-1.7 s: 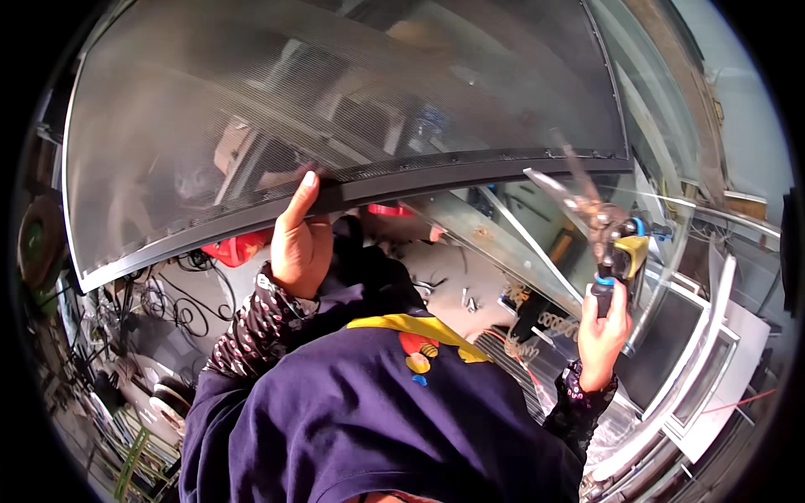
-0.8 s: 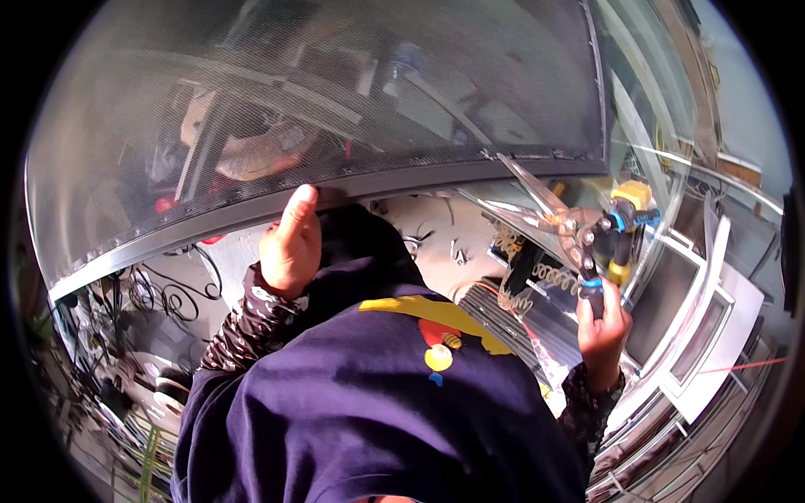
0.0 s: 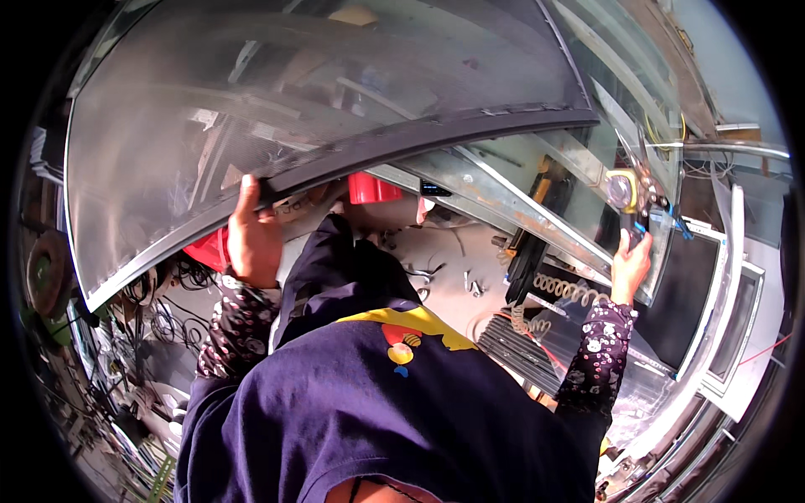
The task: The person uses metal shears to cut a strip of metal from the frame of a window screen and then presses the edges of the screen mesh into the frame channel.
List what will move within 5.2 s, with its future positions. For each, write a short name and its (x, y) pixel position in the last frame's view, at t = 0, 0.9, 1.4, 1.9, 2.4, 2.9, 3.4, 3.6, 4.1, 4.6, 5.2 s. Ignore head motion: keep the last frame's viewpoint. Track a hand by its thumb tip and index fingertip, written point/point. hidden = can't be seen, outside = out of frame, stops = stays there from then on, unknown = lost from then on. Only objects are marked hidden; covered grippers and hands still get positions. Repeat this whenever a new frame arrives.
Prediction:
black-framed mesh window screen: (308, 94) (338, 114) (369, 104) (369, 104) (369, 104) (369, 104) (272, 135) (266, 137) (249, 155) (212, 184) (140, 156)
metal shears with black and blue handles: (644, 186) (602, 226) (612, 193) (621, 159) (630, 147) (521, 123) (414, 162) (385, 184) (362, 230) (352, 259) (340, 278)
left hand: (251, 174)/(268, 165) (339, 205)/(357, 190) (411, 225)/(396, 211) (453, 179)/(429, 132) (464, 192)/(443, 147) (182, 305)/(194, 280) (193, 262)/(199, 240) (219, 244)/(242, 235) (213, 246)/(234, 237) (228, 259)/(248, 247) (239, 278)/(253, 268)
right hand: (626, 227)/(643, 228) (594, 281)/(606, 270) (637, 255)/(646, 234) (668, 217)/(670, 195) (688, 200)/(686, 168) (588, 184)/(584, 148) (423, 288)/(442, 239) (404, 307)/(417, 267) (397, 323)/(408, 287) (366, 354)/(393, 312) (342, 383)/(365, 350)

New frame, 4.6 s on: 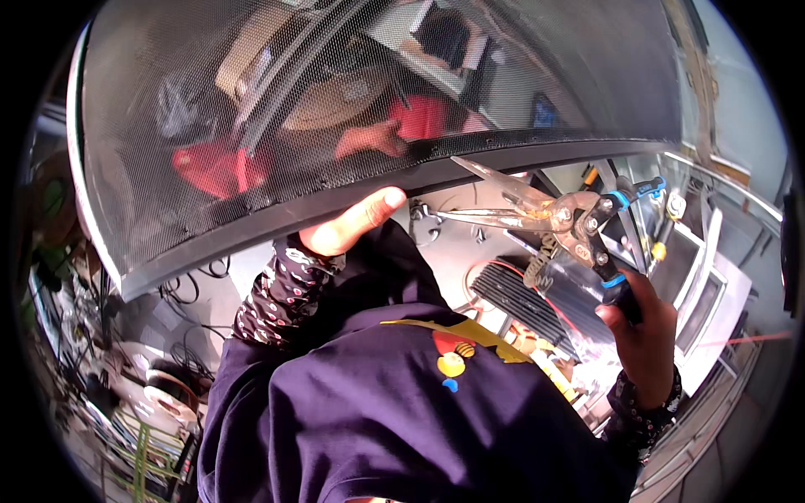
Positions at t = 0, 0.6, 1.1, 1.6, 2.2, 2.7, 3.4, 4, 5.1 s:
black-framed mesh window screen: (365, 75) outside stops
metal shears with black and blue handles: (572, 220) (569, 238) (583, 223) (507, 258) (521, 253) (435, 254) (468, 264) (458, 245) (410, 226)
left hand: (390, 192)/(405, 178) (411, 221)/(411, 206) (346, 151)/(354, 63) (334, 158)/(354, 155) (350, 161)/(354, 167) (370, 169)/(367, 169) (375, 152)/(365, 150) (378, 147)/(365, 156) (378, 136)/(374, 134)
right hand: (606, 305)/(619, 272) (582, 334)/(595, 302) (536, 293)/(540, 272) (513, 339)/(531, 319) (553, 387)/(573, 352) (422, 328)/(439, 310) (417, 364)/(420, 340) (388, 345)/(391, 323) (349, 301)/(382, 285)

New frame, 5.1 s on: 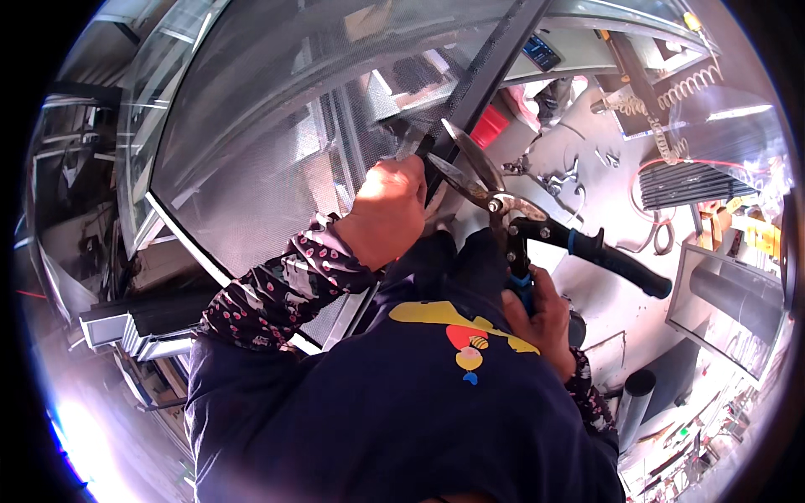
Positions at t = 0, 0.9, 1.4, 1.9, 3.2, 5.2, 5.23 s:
black-framed mesh window screen: (321, 113) (321, 113) (378, 119) (386, 134) (371, 152) outside outside
metal shears with black and blue handles: (506, 207) (562, 85) (575, 53) (557, 37) (498, 64) outside outside
left hand: (426, 180)/(421, 181) (475, 274)/(483, 273) (486, 134)/(495, 121) (499, 134)/(509, 121) (436, 159)/(456, 155) (632, 316)/(618, 293) (510, 275)/(478, 245)
right hand: (508, 289)/(523, 261) (644, 183)/(629, 150) (662, 106)/(649, 81) (650, 75)/(653, 65) (613, 80)/(597, 60) (645, 16)/(649, 24) (643, 13)/(648, 21)

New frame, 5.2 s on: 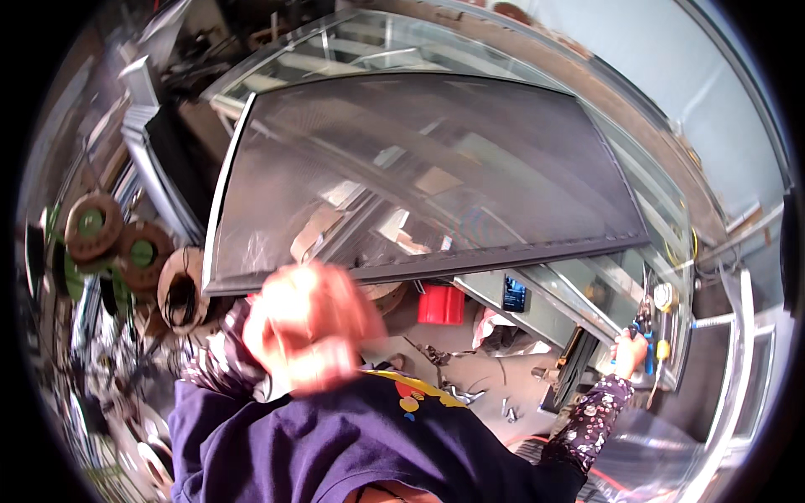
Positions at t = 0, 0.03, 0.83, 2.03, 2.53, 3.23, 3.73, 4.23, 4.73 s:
black-framed mesh window screen: (421, 170) (421, 170) (367, 221) (235, 434) outside outside (265, 493) (268, 466) (319, 496)
left hand: (328, 348)/(331, 328) (312, 291)/(315, 269) (208, 244)/(220, 250) (198, 469)/(214, 468) outside outside outside outside outside
right hand: (626, 325)/(623, 332) (628, 321)/(625, 330) (517, 266)/(522, 265) (483, 234)/(476, 218) (224, 317)/(229, 312) (188, 366)/(182, 353) (209, 313)/(210, 323) (285, 341)/(291, 332) (448, 459)/(452, 447)

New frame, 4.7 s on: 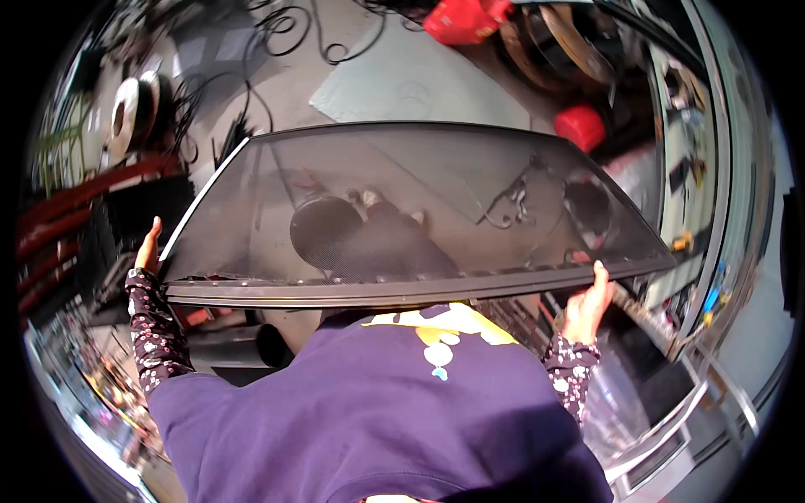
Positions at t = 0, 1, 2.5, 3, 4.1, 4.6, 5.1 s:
black-framed mesh window screen: (409, 207) (447, 162) (401, 191) (437, 174) stops
left hand: (150, 217)/(156, 225) (203, 76)/(195, 89) (245, 94)/(245, 102) (262, 106)/(241, 107) (235, 293)/(229, 307) (318, 218)/(322, 211) (334, 187)/(328, 193)
right hand: (592, 260)/(594, 252) (562, 309)/(562, 297) (440, 258)/(441, 258) (449, 261)/(444, 261) (459, 335)/(461, 333) (409, 243)/(411, 238) (370, 207)/(357, 209)

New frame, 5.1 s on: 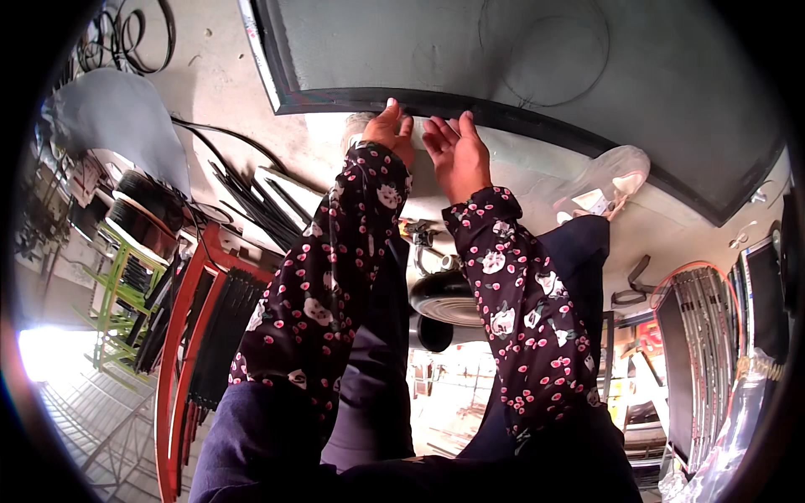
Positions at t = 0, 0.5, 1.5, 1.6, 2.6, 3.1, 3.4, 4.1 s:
black-framed mesh window screen: (522, 50) (523, 55) (491, 66) (491, 64) (497, 42) (507, 36) (511, 41) (533, 38)
left hand: (388, 96)/(386, 104) (388, 99)/(390, 103) (381, 97)/(406, 103) (378, 99)/(405, 105) (341, 99)/(367, 100) (311, 109)/(341, 114) (287, 114)/(310, 122) (262, 104)/(314, 116)
right hand: (469, 112)/(448, 117) (468, 110)/(447, 113) (462, 109)/(449, 107) (462, 112)/(447, 109) (468, 108)/(447, 104) (447, 106)/(431, 102) stops

